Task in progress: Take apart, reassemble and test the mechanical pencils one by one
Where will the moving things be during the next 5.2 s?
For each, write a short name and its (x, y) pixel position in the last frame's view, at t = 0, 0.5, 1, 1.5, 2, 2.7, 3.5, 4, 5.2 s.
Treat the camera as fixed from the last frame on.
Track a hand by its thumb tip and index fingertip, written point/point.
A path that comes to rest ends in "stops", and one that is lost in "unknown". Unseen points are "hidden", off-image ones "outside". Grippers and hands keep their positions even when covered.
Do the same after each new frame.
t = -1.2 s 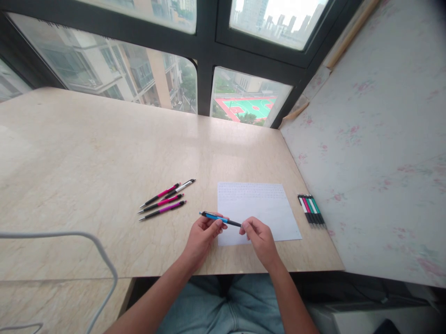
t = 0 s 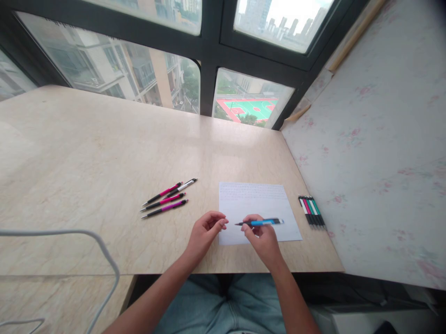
blue mechanical pencil: (259, 223) (266, 222) (260, 215) (267, 213) (267, 216) (271, 215) (271, 215) (276, 214) (258, 201)
left hand: (227, 221)/(227, 219) (225, 232)/(234, 227) (225, 230)/(230, 229) (225, 230)/(230, 229) (222, 227)/(226, 224) stops
right hand: (243, 225)/(243, 224) (251, 217)/(249, 218) (252, 219)/(261, 200) (265, 215)/(262, 210) (269, 216)/(281, 200) (273, 215)/(285, 204) (273, 214)/(290, 204) (274, 210)/(274, 212) (246, 193)/(248, 204)

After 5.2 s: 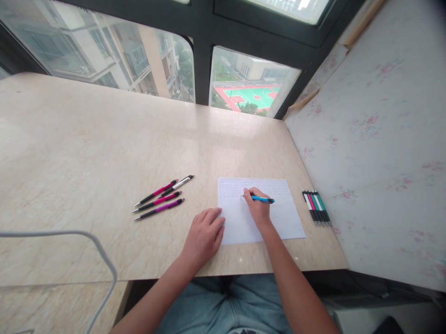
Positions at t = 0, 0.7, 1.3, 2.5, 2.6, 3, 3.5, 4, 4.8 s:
blue mechanical pencil: (259, 199) (260, 198) (264, 198) (254, 216) (253, 220) (250, 223) (253, 220) (285, 212) (300, 203)
right hand: (246, 190)/(249, 201) (248, 189)/(251, 201) (250, 189)/(252, 200) (253, 212)/(251, 211) (253, 212)/(256, 203) (253, 213)/(261, 200) (257, 212)/(264, 196) (284, 208)/(283, 203) (307, 212)/(305, 215)

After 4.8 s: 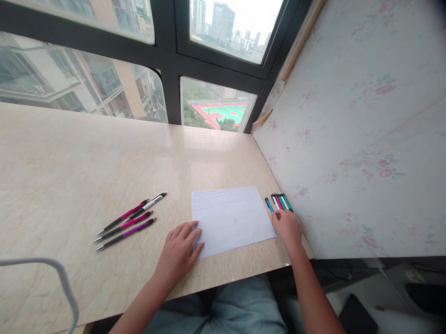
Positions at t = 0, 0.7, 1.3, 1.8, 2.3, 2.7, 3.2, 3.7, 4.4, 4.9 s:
purple mechanical pencil: (127, 234) (127, 234) (127, 234) (125, 239) (176, 250) (196, 235) (207, 233) (214, 229) (210, 226) (211, 228)
left hand: (199, 243)/(201, 235) (199, 244)/(202, 236) (199, 247)/(204, 237) (154, 230)/(157, 225) (183, 239)/(189, 230) (183, 229)/(183, 225) (196, 239)/(195, 234) (214, 228)/(217, 226) (209, 228)/(212, 225) (209, 230)/(213, 227)
right hand: (277, 216)/(276, 218) (278, 213)/(278, 214) (256, 220)/(256, 222) (227, 235)/(227, 240) (228, 231)/(227, 239) (216, 238)/(210, 249) (229, 227)/(227, 228) (235, 225)/(234, 228) (235, 222)/(234, 231) (231, 228)/(232, 224)

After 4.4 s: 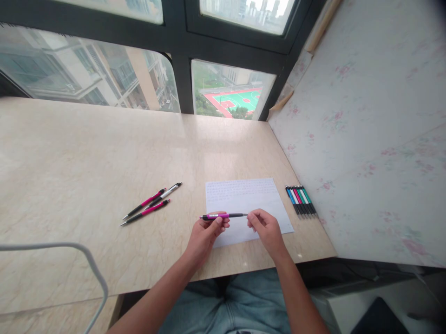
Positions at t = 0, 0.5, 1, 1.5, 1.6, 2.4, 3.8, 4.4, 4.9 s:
right hand: (250, 214)/(249, 222) (246, 219)/(246, 215) (247, 219)/(246, 219) (246, 221)/(245, 219) (246, 221)/(244, 220) (251, 216)/(252, 233) (248, 217)/(249, 233) (244, 221)/(245, 220) (246, 220)/(246, 228)

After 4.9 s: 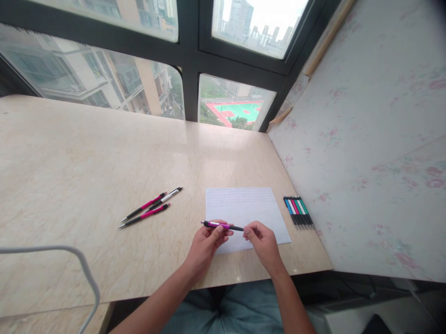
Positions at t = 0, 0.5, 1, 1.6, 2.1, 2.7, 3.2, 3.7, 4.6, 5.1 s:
purple mechanical pencil: (224, 226) (222, 223) (226, 227) (222, 224) (224, 225) (224, 226) (216, 229) (214, 230) (216, 231) (216, 227)
left hand: (223, 225)/(225, 223) (222, 224)/(223, 222) (226, 228)/(228, 225) (222, 225)/(223, 223) (223, 226)/(225, 223) (224, 227)/(228, 224) (227, 230)/(231, 232) (224, 229)/(227, 232) (225, 229)/(228, 230) (227, 230)/(227, 228)
right hand: (246, 225)/(245, 234) (244, 226)/(242, 235) (248, 224)/(249, 241) (243, 228)/(242, 237) (247, 222)/(247, 240) (246, 224)/(247, 240) (238, 228)/(239, 243) (237, 225)/(238, 243) (239, 226)/(239, 239) (237, 229)/(237, 231)

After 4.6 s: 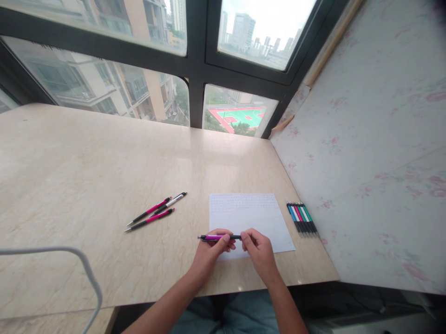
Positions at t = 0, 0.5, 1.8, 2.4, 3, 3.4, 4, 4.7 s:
small metal pencil tip cone: hidden hidden hidden (247, 233) (240, 218) stops
left hand: (230, 236)/(232, 238) (231, 237)/(232, 235) (230, 234)/(229, 233) (228, 232)/(227, 231) (225, 231)/(226, 229) (224, 231)/(225, 230) (228, 232)/(228, 231) (232, 235)/(233, 236)
right hand: (243, 233)/(243, 247) (242, 237)/(241, 238) (244, 233)/(242, 242) (247, 233)/(245, 234) (242, 220)/(240, 221) (244, 222)/(240, 218) (243, 237)/(239, 234) (241, 241)/(234, 237)

